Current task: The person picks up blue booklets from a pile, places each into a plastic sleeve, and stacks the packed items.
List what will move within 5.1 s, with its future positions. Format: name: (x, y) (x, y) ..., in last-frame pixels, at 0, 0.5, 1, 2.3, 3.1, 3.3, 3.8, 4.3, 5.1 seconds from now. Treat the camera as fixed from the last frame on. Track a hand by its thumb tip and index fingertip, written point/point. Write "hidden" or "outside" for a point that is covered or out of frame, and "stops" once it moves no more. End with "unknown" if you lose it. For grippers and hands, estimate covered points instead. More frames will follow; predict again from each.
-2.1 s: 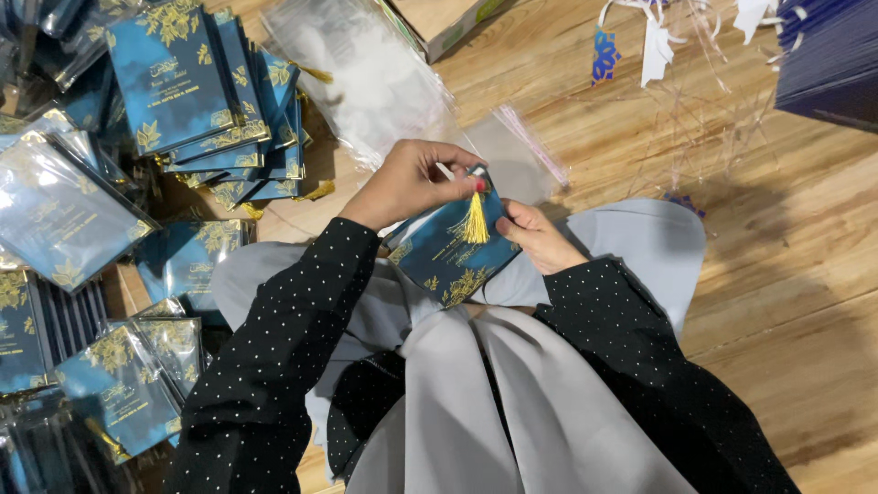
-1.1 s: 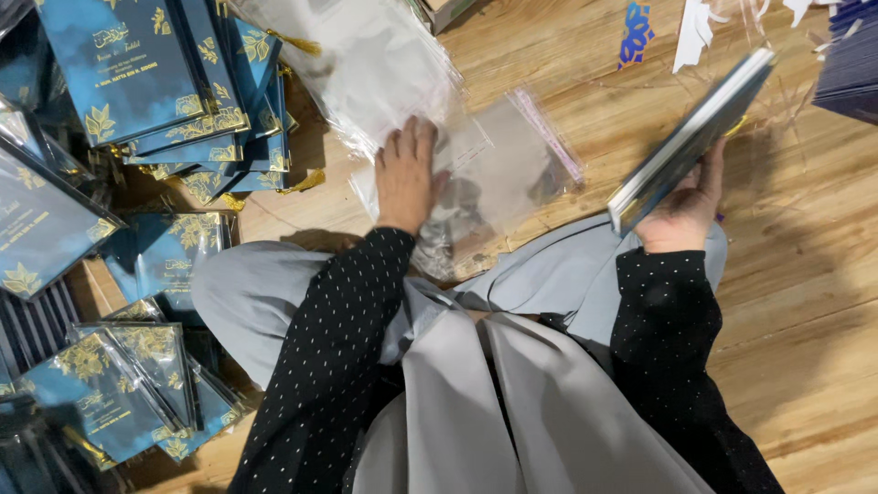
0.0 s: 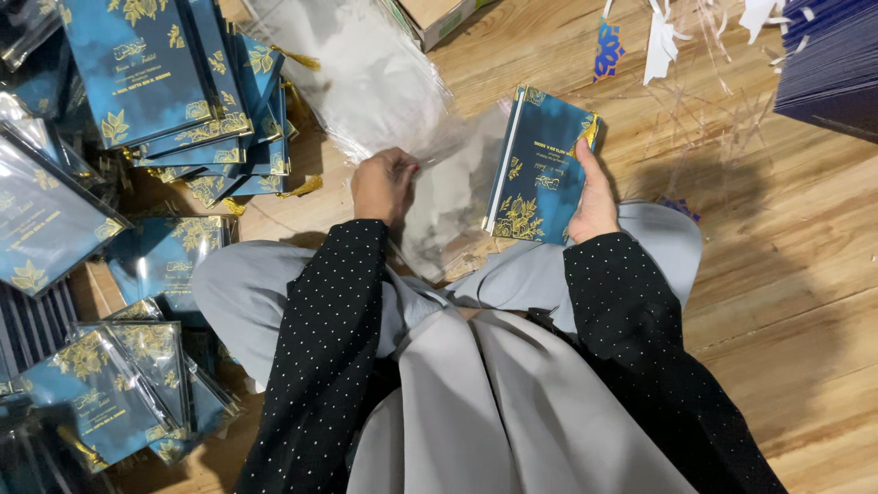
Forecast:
blue booklet with gold tassel: (543, 167) (538, 172) (578, 157) (559, 164) (490, 195) (507, 184) (534, 183) (529, 181) (515, 167)
clear plastic sleeve: (450, 178) (328, 51) (430, 138) (434, 172) (444, 198) (440, 184) (463, 175) stops
left hand: (413, 168)/(414, 167) (405, 67)/(408, 59) (455, 198)/(415, 152) (424, 168)/(421, 164) (444, 154)/(442, 157) (428, 154)/(428, 148) (444, 159)/(444, 153) (439, 153)/(438, 148) (455, 123)/(455, 122)
right hand: (574, 135)/(555, 142) (579, 139)/(564, 139) (628, 130)/(605, 134) (602, 136)/(588, 142) (509, 158)/(519, 181) (532, 149)/(538, 174) (560, 138)/(566, 145) (553, 139)/(558, 142) (541, 126)/(546, 137)

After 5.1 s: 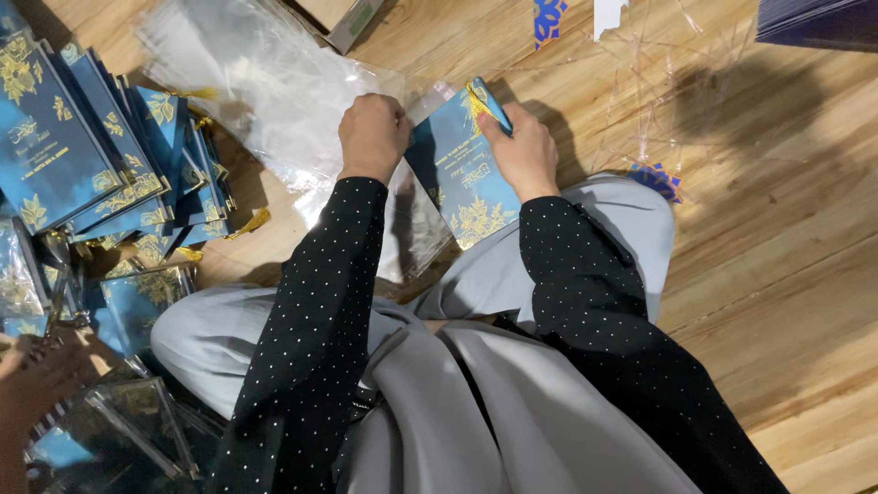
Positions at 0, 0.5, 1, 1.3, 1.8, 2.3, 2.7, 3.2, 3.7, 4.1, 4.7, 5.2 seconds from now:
blue booklet with gold tassel: (464, 165) (458, 175) (452, 180) (458, 174) (458, 175) (448, 195) (441, 200) (433, 202) (429, 205) stops
clear plastic sleeve: (412, 178) (413, 178) (410, 183) (413, 183) (409, 185) (418, 194) (412, 194) (399, 190) (393, 194) stops
left hand: (397, 123)/(398, 122) (405, 121)/(404, 116) (404, 127)/(398, 131) (397, 126)/(393, 126) (394, 128)/(393, 125) (419, 126)/(406, 134) (408, 115)/(400, 116) (397, 118)/(416, 93) (386, 133)/(399, 113) (387, 140)/(386, 130) (392, 128)/(392, 125) (378, 116)/(401, 89)
right hand: (482, 116)/(493, 124) (471, 126)/(482, 133) (463, 129)/(477, 133) (470, 129)/(489, 130) (476, 130)/(486, 135) (456, 148)/(468, 160) (446, 155)/(458, 168) (440, 160)/(457, 176) (436, 164)/(443, 178) (432, 165)/(441, 165) (424, 169)/(435, 162) (424, 170)/(434, 182)

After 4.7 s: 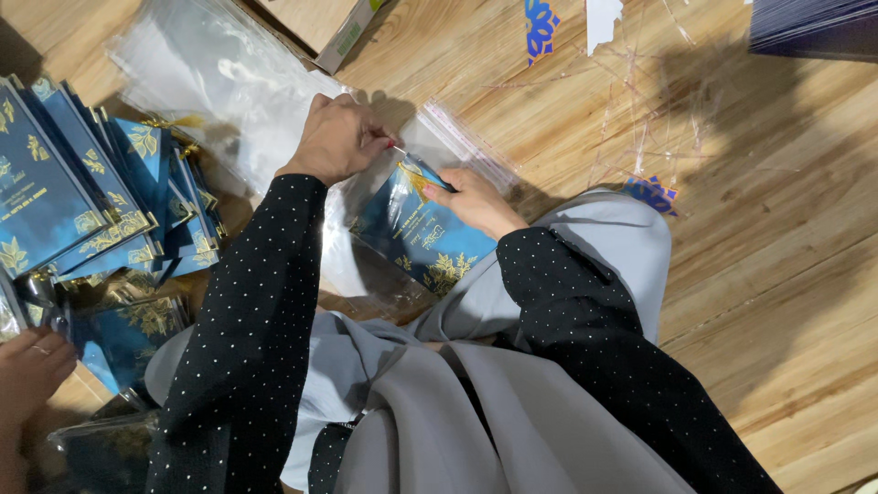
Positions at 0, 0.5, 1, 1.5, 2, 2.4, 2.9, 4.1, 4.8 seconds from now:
blue booklet with gold tassel: (423, 224) (421, 226) (418, 227) (418, 231) (417, 231) (417, 232) (418, 231) (433, 239) (435, 251)
clear plastic sleeve: (384, 217) (384, 218) (384, 222) (393, 227) (391, 228) (392, 229) (402, 234) (423, 208) (420, 220)
left hand: (385, 147)/(384, 144) (370, 137)/(393, 110) (402, 165)/(396, 156) (418, 165)/(413, 162) (405, 165)/(405, 163) (405, 162)/(404, 160) (422, 170)/(420, 166) (404, 233)/(399, 223) (385, 230)/(340, 204)
right hand: (419, 189)/(429, 179) (419, 190)/(430, 201) (416, 192)/(424, 197) (414, 196)/(421, 195) (413, 199)/(421, 201) (414, 198)/(427, 205) (414, 197)/(423, 197) (470, 210)/(480, 204) (464, 229)/(434, 207)

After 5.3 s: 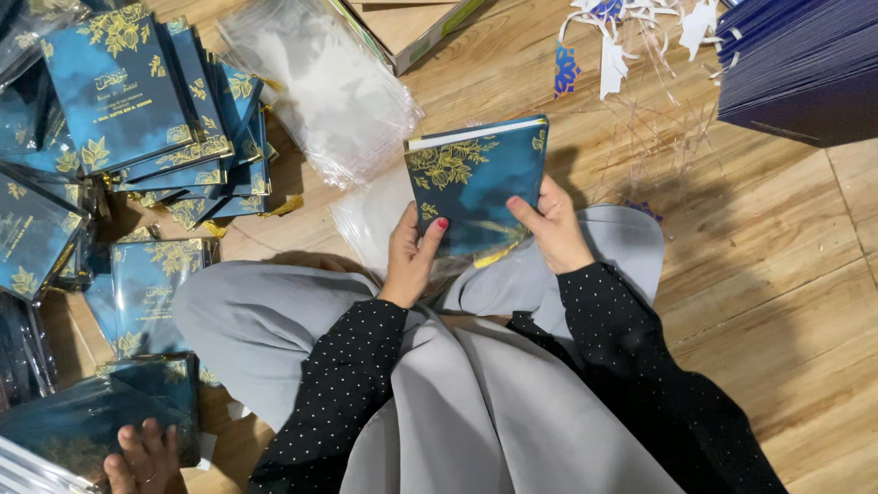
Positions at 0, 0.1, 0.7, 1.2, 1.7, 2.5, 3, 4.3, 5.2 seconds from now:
blue booklet with gold tassel: (479, 189) (483, 194) (502, 213) (483, 238) (468, 249) (501, 219) (495, 179) (455, 161) (472, 132)
clear plastic sleeve: (479, 206) (483, 208) (502, 220) (483, 244) (469, 253) (499, 219) (487, 146) (456, 148) (478, 129)
left hand: (439, 216)/(445, 205) (438, 214)/(444, 203) (441, 235)/(447, 203) (425, 251)/(438, 235) (423, 230)/(441, 230) (472, 211)/(466, 170) (434, 199)/(431, 185) (430, 177)/(423, 167) (443, 154)/(433, 128)
right hand: (509, 193)/(510, 182) (521, 186)/(513, 176) (563, 196)/(567, 184) (538, 215)/(527, 199) (464, 255)/(472, 228) (532, 228)/(540, 203) (515, 241)/(519, 227) (494, 169)/(515, 187) (475, 201)/(488, 209)

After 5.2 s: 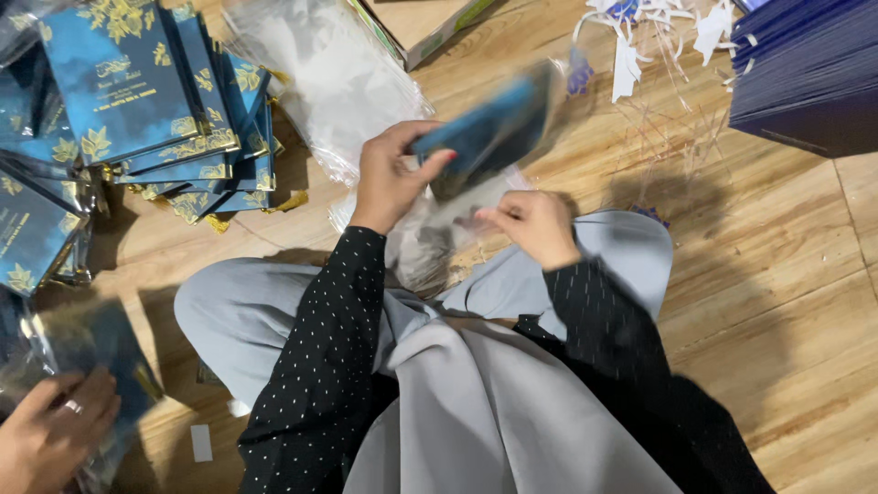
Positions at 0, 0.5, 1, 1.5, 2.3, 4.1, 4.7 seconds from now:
blue booklet with gold tassel: (487, 133) (514, 214) (493, 239) (479, 223) (454, 222) (452, 211) (454, 205)
clear plastic sleeve: (494, 130) (511, 214) (493, 232) (476, 208) (453, 205) (452, 194) (454, 191)
left hand: (456, 155)/(447, 128) (478, 211)/(453, 163) (449, 216)/(461, 223) (449, 216)/(442, 198) (401, 153)/(411, 152) (417, 134)/(418, 130) (409, 150)/(410, 151)
right hand: (486, 203)/(499, 212) (527, 204)/(547, 190) (537, 209)/(531, 207) (512, 219)/(517, 184) (495, 141)/(489, 151) (639, 116)/(630, 121) (524, 116)/(524, 115)

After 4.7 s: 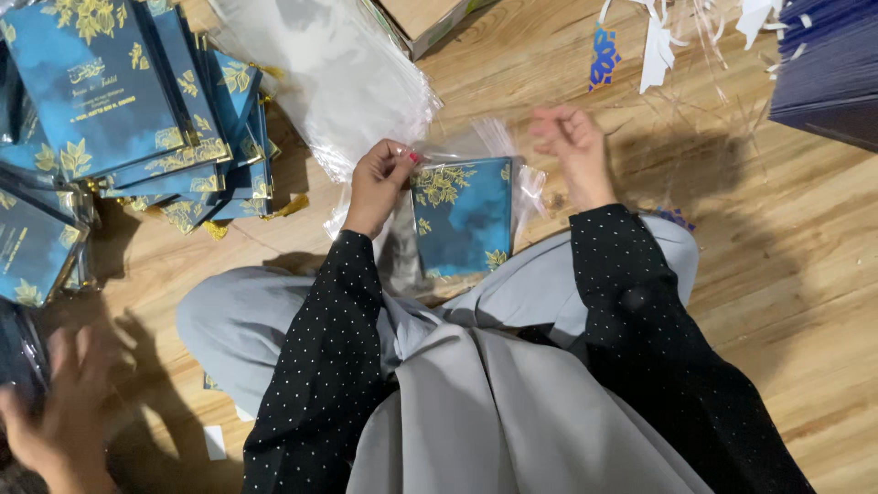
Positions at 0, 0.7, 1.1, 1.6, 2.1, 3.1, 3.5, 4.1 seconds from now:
blue booklet with gold tassel: (462, 217) (471, 241) (495, 203) (481, 243) (477, 226) (474, 217) stops
clear plastic sleeve: (462, 202) (471, 225) (496, 191) (482, 214) (473, 201) (470, 191) stops
left hand: (414, 158)/(415, 159) (430, 185)/(429, 179) (442, 204)/(442, 196) (458, 213)/(448, 187) (442, 173)/(435, 173) (426, 134)/(423, 129) (426, 115)/(424, 114) (430, 141)/(421, 117)
right hand: (540, 122)/(539, 120) (523, 170)/(519, 173) (566, 165)/(566, 171) (537, 151)/(538, 163) (503, 150)/(502, 153) (500, 117)/(509, 108) (454, 172)/(435, 159) (495, 127)/(497, 112)

